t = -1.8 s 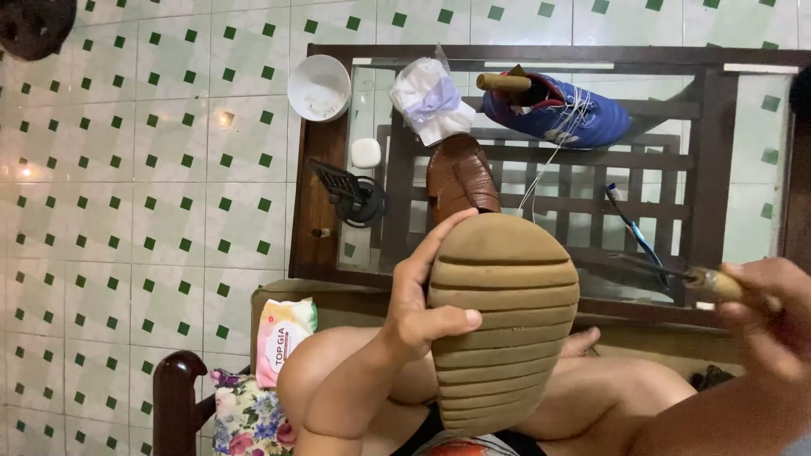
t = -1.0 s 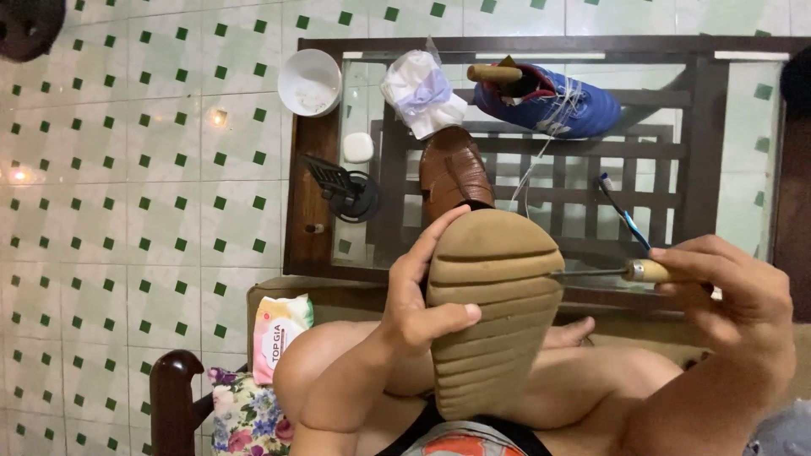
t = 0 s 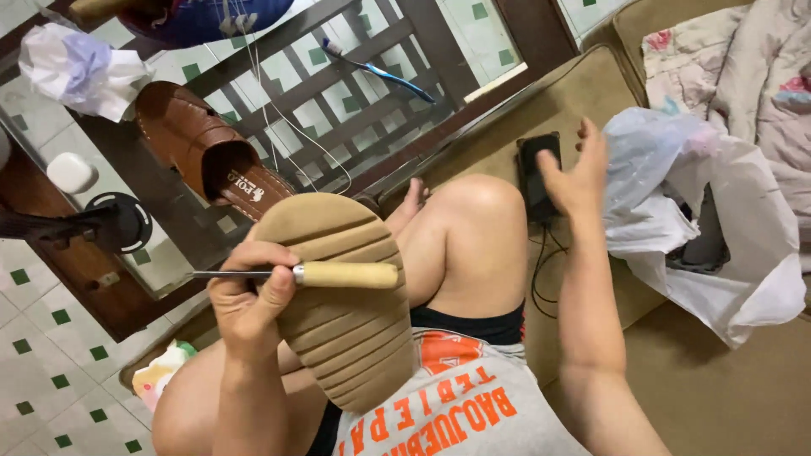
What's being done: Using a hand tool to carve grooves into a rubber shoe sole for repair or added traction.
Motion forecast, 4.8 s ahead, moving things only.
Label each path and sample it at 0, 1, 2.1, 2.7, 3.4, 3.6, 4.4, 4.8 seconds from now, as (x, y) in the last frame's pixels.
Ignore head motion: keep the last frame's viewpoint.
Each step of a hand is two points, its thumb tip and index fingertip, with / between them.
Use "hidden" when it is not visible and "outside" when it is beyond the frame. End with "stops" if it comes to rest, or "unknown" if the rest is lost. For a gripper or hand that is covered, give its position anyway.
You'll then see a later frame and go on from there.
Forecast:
sandal with tan grooved rubber sole: (340, 304) (346, 308) (329, 334) (321, 357) (289, 411) (298, 428) (278, 403) (247, 403)
wooden-handled carving tool: (299, 274) (301, 276) (294, 292) (317, 318) (336, 321) (355, 328) (445, 267) (340, 311)
left hand: (287, 272)/(295, 268) (283, 271)/(293, 267) (281, 287)/(291, 281) (306, 322)/(315, 310) (284, 367)/(248, 327) (293, 389)/(269, 340) (259, 439)/(223, 315) (238, 449)/(170, 306)
right hand: (545, 155)/(586, 122) (516, 168)/(563, 141) (529, 159)/(571, 128) (352, 350)/(349, 286) (356, 330)/(350, 308) (375, 329)/(360, 315) (466, 288)/(461, 265) (362, 326)/(355, 301)

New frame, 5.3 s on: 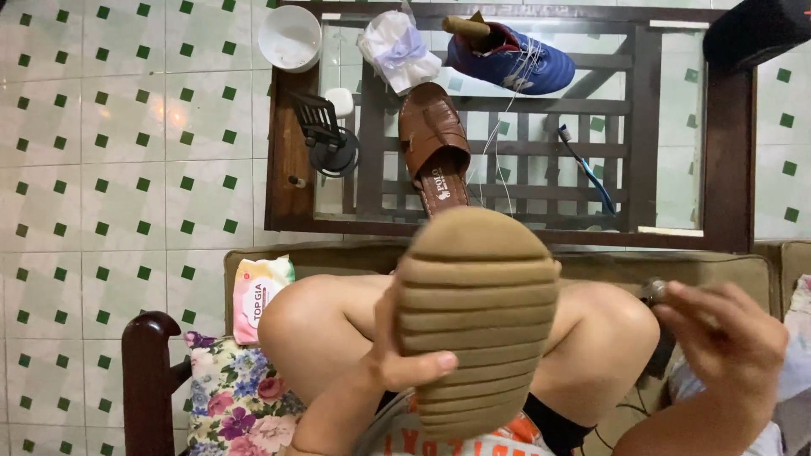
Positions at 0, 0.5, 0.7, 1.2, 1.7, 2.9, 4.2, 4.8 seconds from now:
sandal with tan grooved rubber sole: (476, 322) (505, 324) (491, 323) (508, 318) (473, 312) (503, 319) (511, 327) (513, 335)
wooden-handled carving tool: (653, 291) (544, 311) (583, 314) (562, 318) (639, 294) (568, 322) (571, 325) (559, 339)
left hand: (448, 358)/(440, 267) (492, 344)/(488, 242) (470, 348)/(460, 238) (493, 334)/(483, 231) (449, 332)/(439, 230) (488, 342)/(479, 239) (493, 349)/(494, 246) (496, 360)/(494, 254)
right hand: (659, 312)/(673, 285) (558, 331)/(567, 302) (597, 338)/(604, 310) (570, 339)/(583, 309) (655, 314)/(665, 290) (585, 343)/(593, 314) (581, 345)/(591, 321) (574, 356)/(582, 331)

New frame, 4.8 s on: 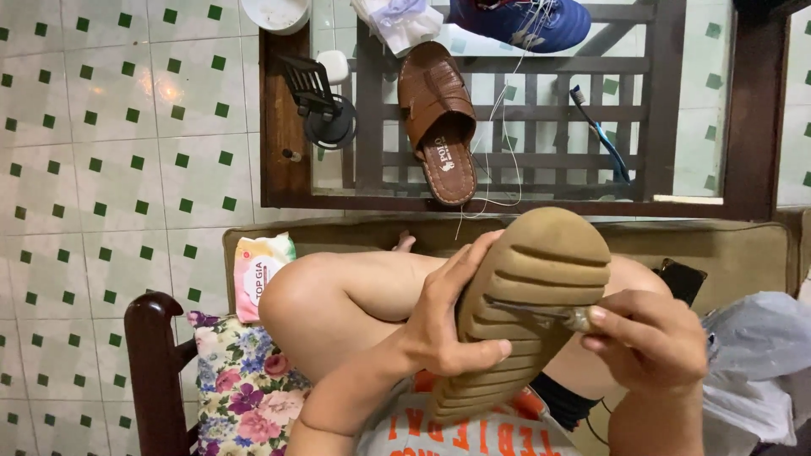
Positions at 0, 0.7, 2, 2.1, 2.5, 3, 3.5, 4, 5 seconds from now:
sandal with tan grooved rubber sole: (522, 317) (523, 325) (524, 325) (526, 325) (535, 326) (526, 321) (528, 326) (506, 313) (514, 323)
wooden-handled carving tool: (570, 318) (586, 320) (576, 324) (581, 325) (564, 326) (580, 321) (597, 329) (649, 333) (573, 317)
left hand: (503, 344)/(502, 230) (506, 353)/(504, 238) (506, 351)/(509, 239) (504, 350)/(508, 241) (520, 351)/(521, 241) (510, 348)/(515, 235) (512, 353)/(516, 242) (481, 332)/(490, 223) (497, 345)/(507, 239)
right hand: (585, 336)/(595, 310) (602, 337)/(612, 316) (588, 344)/(602, 322) (597, 345)/(608, 323) (579, 348)/(589, 324) (593, 341)/(606, 322) (610, 348)/(623, 327) (670, 354)/(669, 323) (588, 333)/(599, 312)

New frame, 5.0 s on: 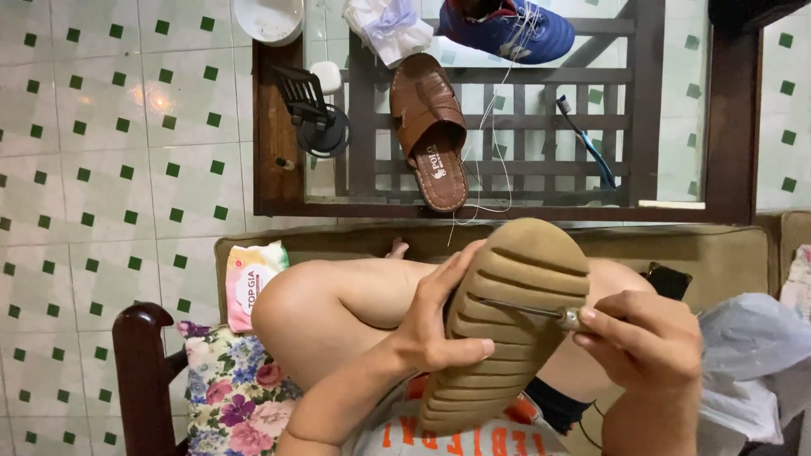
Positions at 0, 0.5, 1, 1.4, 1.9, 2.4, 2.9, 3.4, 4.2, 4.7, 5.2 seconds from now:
sandal with tan grooved rubber sole: (507, 323) (510, 330) (519, 333) (513, 322) (498, 323) (484, 309) (498, 292) (476, 284) (505, 299) (475, 301) (501, 312)
wooden-handled carving tool: (564, 317) (581, 300) (573, 302) (595, 302) (626, 291) (626, 284) (537, 314) (597, 303) (529, 287) (642, 273) (549, 277)
left hand: (490, 345)/(499, 242) (492, 353)/(497, 250) (504, 360)/(517, 265) (490, 351)/(492, 243) (476, 337)/(479, 233) (460, 320)/(465, 221) (483, 304)/(467, 208) (454, 301)/(440, 204) (489, 311)/(473, 213) (446, 306)/(451, 207) (485, 330)/(473, 225)
right hand: (578, 333)/(589, 311) (599, 319)/(613, 300) (587, 322)/(600, 297) (608, 321)/(623, 299) (637, 308)/(653, 291) (635, 303)/(652, 284) (542, 326)/(559, 307) (607, 322)/(619, 301) (540, 301)/(550, 283) (651, 293)/(667, 272) (560, 294)/(574, 273)

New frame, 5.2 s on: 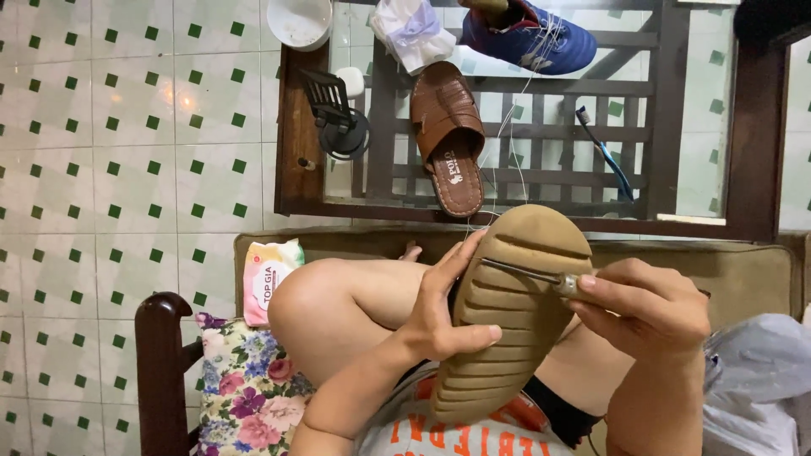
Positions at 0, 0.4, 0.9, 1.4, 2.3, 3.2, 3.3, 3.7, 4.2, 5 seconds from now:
sandal with tan grooved rubber sole: (512, 314) (473, 293) (503, 315) (485, 280) (512, 286) (521, 260) (534, 264) (496, 272) (519, 314) (490, 326)
wooden-handled carving tool: (561, 282) (657, 274) (579, 271) (682, 265) (566, 303) (653, 257) (675, 250) (640, 271) (591, 343) (658, 308)
left hand: (496, 330)/(487, 228) (437, 306)/(446, 212) (488, 332)/(486, 230) (463, 301)/(444, 201) (490, 305)/(476, 206) (453, 268)/(426, 216) (449, 261)/(442, 215) (439, 250)/(426, 211) (497, 248)/(511, 228) (445, 242)/(474, 237)
right hand: (571, 299)/(586, 279) (659, 291)/(677, 273) (581, 287)/(600, 267) (687, 287)/(703, 264) (576, 319)/(589, 293) (660, 277)/(623, 280) (684, 278)/(647, 294) (643, 295)/(657, 291) (614, 361)/(625, 329) (673, 325)/(690, 307)

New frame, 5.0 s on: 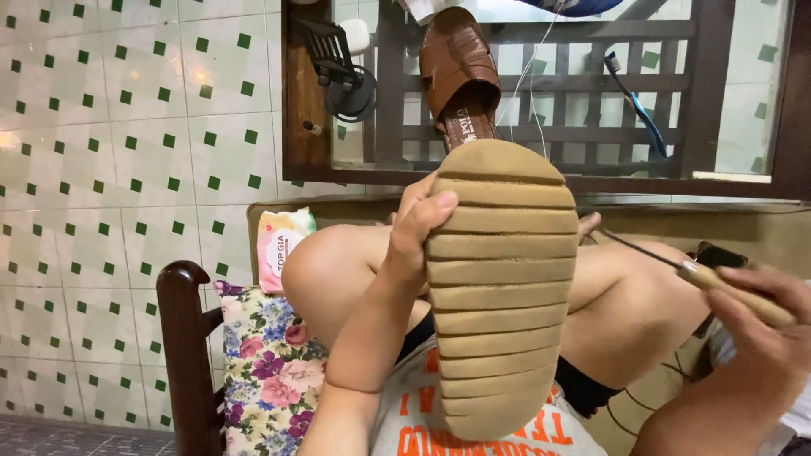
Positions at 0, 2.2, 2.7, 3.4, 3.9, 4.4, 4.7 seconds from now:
sandal with tan grooved rubber sole: (499, 286) (530, 257) (509, 247) (507, 238) (511, 230) (485, 214) (500, 212)
wooden-handled carving tool: (689, 271) (622, 329) (646, 301) (605, 314) (591, 342) (657, 297) (577, 349)
left hand: (449, 197)/(483, 191) (487, 165)/(511, 166) (458, 163)/(495, 154) (451, 145)/(488, 139) (457, 129)/(469, 147) (429, 119)/(434, 144) (446, 111)/(460, 129)
right hand: (705, 289)/(726, 270) (659, 350)/(659, 315) (671, 317)/(677, 291) (625, 323)/(627, 299) (615, 335)/(632, 327) (685, 313)/(690, 301) (609, 367)/(607, 342)

